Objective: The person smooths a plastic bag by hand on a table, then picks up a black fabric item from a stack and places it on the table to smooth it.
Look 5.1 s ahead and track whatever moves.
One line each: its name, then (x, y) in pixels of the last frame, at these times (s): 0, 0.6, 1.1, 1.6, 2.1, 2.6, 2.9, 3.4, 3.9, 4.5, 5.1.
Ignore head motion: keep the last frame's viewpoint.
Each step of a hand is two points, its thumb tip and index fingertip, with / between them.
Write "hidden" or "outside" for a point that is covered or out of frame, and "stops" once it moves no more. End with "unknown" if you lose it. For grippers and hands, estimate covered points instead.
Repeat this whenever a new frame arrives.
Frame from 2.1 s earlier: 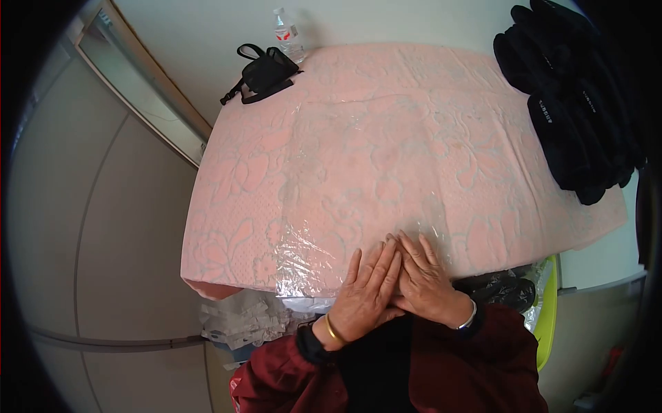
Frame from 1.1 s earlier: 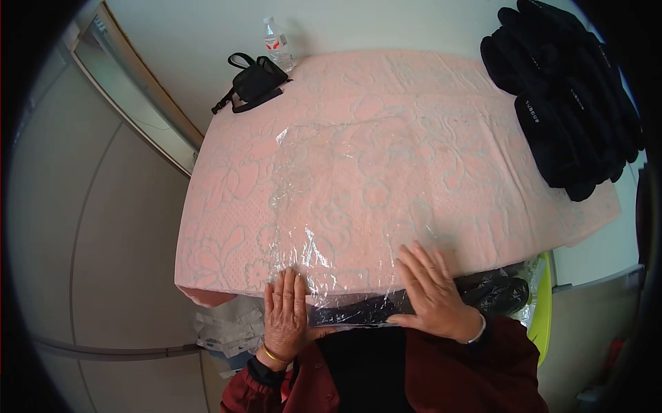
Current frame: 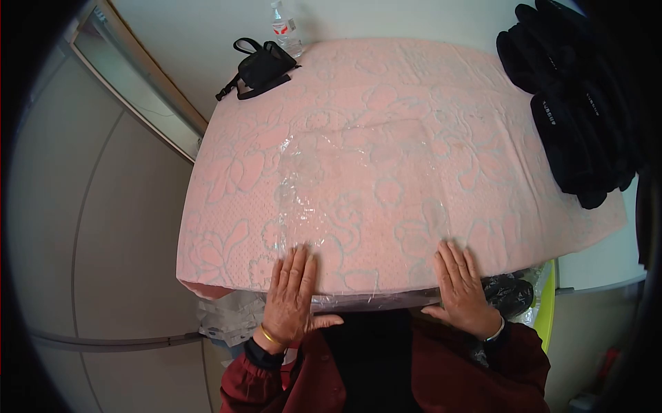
clear plastic bag with white handle strip: (364, 219) (363, 235) (364, 232) (370, 257) (370, 257) (369, 252) (371, 258) (367, 265) (364, 251) (369, 207) (396, 226)
left hand: (344, 323)/(312, 256) (342, 330)/(315, 278) (353, 288)/(326, 235) (340, 315)/(303, 261) (343, 318)/(306, 266) (343, 285)/(313, 231) (318, 275)/(284, 229) (293, 291)/(265, 269) (272, 294)/(275, 293) (340, 275)/(339, 274) (291, 261)/(286, 248)
right hand: (426, 312)/(438, 257) (399, 297)/(407, 244) (418, 293)/(432, 234) (427, 314)/(448, 258) (403, 289)/(403, 243) (424, 283)/(433, 230) (437, 280)/(454, 228) (445, 278)/(451, 239) (471, 283)/(481, 254) (417, 317)/(414, 298) (443, 326)/(435, 319)

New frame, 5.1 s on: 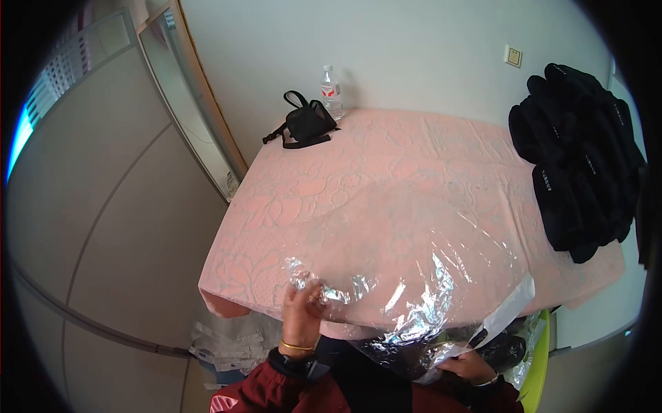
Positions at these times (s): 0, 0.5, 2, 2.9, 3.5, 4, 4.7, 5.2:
clear plastic bag with white handle strip: (405, 271) (362, 256) (368, 246) (401, 235) (397, 240) (393, 247) (380, 240) (386, 239)
left hand: (317, 287)/(315, 276) (269, 304)/(264, 301) (375, 352)/(378, 331) (386, 309)/(378, 273) (339, 312)/(316, 270) (374, 347)/(362, 298) (317, 304)/(326, 288) (302, 301)/(305, 280)
right hand: (437, 360)/(430, 355) (498, 281)/(494, 276) (414, 325)/(421, 297) (389, 312)/(407, 274) (439, 318)/(462, 279) (412, 339)/(417, 307) (408, 321)/(400, 294) (412, 327)/(425, 284)

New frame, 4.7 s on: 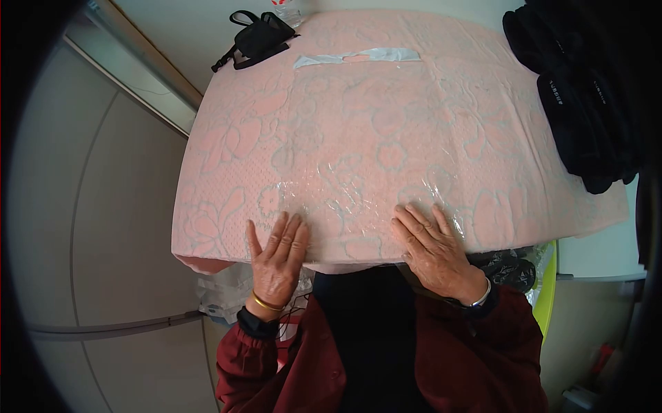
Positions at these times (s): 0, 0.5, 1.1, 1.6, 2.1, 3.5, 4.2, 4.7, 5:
clear plastic bag with white handle strip: (362, 153) (370, 151) (369, 150) (370, 152) (368, 184) (369, 196) (372, 204) (369, 214) (370, 207)
left hand: (297, 246)/(303, 224) (279, 243)/(277, 217) (407, 268)/(389, 207) (333, 265)/(295, 210) (336, 303)/(310, 258) (402, 285)/(388, 227) (336, 300)/(301, 249) (404, 281)/(387, 224) (340, 260)/(304, 209)
right hand: (411, 254)/(397, 221) (416, 261)/(428, 205) (398, 256)/(414, 201) (420, 265)/(442, 205) (417, 284)/(430, 230) (394, 275)/(402, 220) (441, 289)/(465, 231) (394, 276)/(401, 220) (427, 262)/(446, 203)

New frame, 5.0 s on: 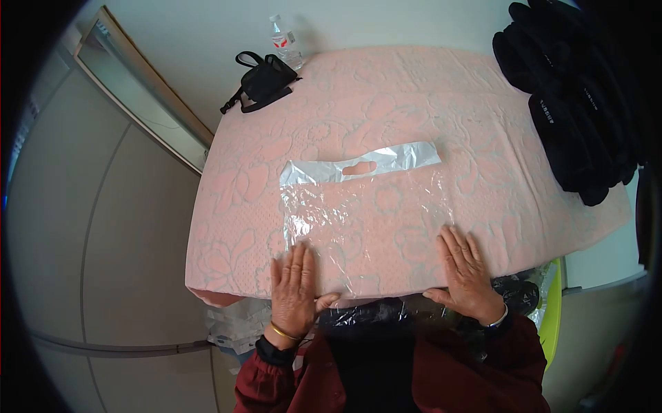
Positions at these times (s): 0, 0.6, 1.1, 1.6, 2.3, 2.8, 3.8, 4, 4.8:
clear plastic bag with white handle strip: (368, 248) (374, 264) (414, 230) (396, 221) (346, 215) (336, 221) (337, 227) (335, 227) (341, 219)
left hand: (342, 295)/(309, 250) (338, 318)/(306, 275) (322, 329)/(317, 308) (278, 291)/(282, 278) (227, 270)/(205, 257) (420, 309)/(406, 254) (344, 309)/(317, 260) (375, 296)/(378, 267) (275, 294)/(266, 271)
right hand: (423, 295)/(439, 240) (420, 310)/(429, 257) (456, 252)/(480, 218) (441, 276)/(459, 239) (447, 278)/(450, 250) (418, 288)/(423, 247) (427, 293)/(432, 255) (431, 288)/(426, 261) (445, 294)/(443, 257)

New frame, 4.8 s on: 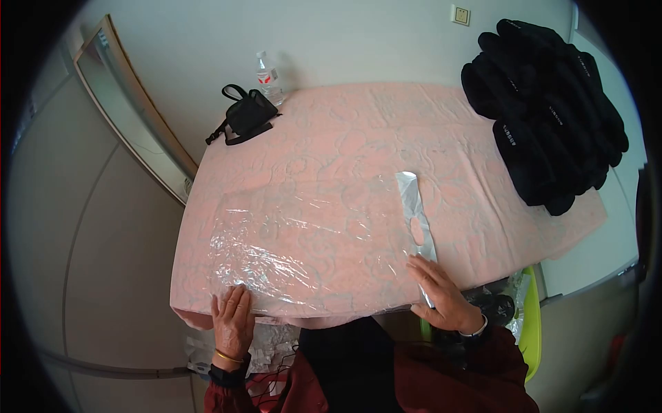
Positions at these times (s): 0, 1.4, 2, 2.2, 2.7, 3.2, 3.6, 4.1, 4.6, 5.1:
clear plastic bag with white handle strip: (316, 244) (313, 250) (324, 247) (318, 245) (318, 240) (320, 243) (322, 241) (315, 247) (312, 246) (327, 228)
left hand: (257, 313)/(249, 292) (354, 309)/(339, 267) (327, 286)/(311, 238) (385, 275)/(375, 216) (330, 225)/(307, 186) (328, 224)/(306, 186) (273, 250)/(250, 215) (273, 272)/(248, 236) (307, 307)/(277, 262) (264, 294)/(232, 261)
right hand: (414, 306)/(408, 273) (402, 288)/(402, 248) (412, 266)/(410, 221) (402, 256)/(400, 202) (400, 244)/(402, 193) (397, 245)/(399, 195) (400, 246)/(403, 196) (392, 273)/(391, 214) (390, 315)/(377, 269) (380, 299)/(386, 258)

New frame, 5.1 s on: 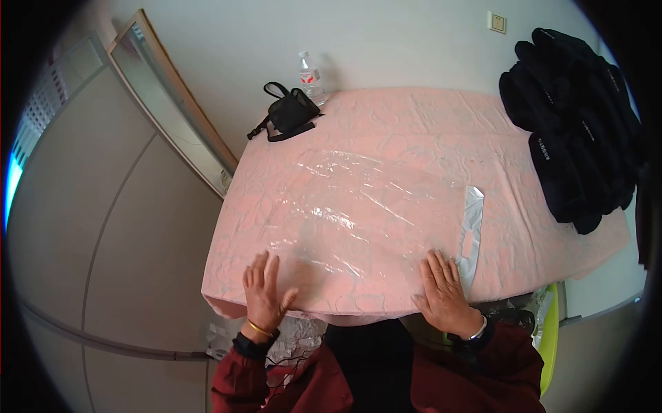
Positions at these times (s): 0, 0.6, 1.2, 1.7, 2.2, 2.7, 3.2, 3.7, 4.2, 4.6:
clear plastic bag with white handle strip: (367, 229) (371, 225) (370, 226) (361, 234) (356, 224) (360, 242) (357, 247) (360, 237) (364, 264) (363, 261)
left hand: (299, 289)/(271, 255) (388, 325)/(381, 287) (307, 309)/(318, 294) (295, 319)/(301, 291) (352, 316)/(329, 262) (337, 332)/(304, 287) (399, 330)/(384, 279) (332, 296)/(309, 256) (325, 332)/(305, 297) (355, 322)/(337, 285)
right hand: (411, 302)/(421, 263) (399, 307)/(406, 276) (422, 310)/(426, 286) (418, 308)/(422, 275) (406, 318)/(409, 264) (417, 339)/(425, 290) (377, 330)/(385, 282) (409, 317)/(418, 260) (407, 345)/(418, 296) (382, 326)/(383, 277)

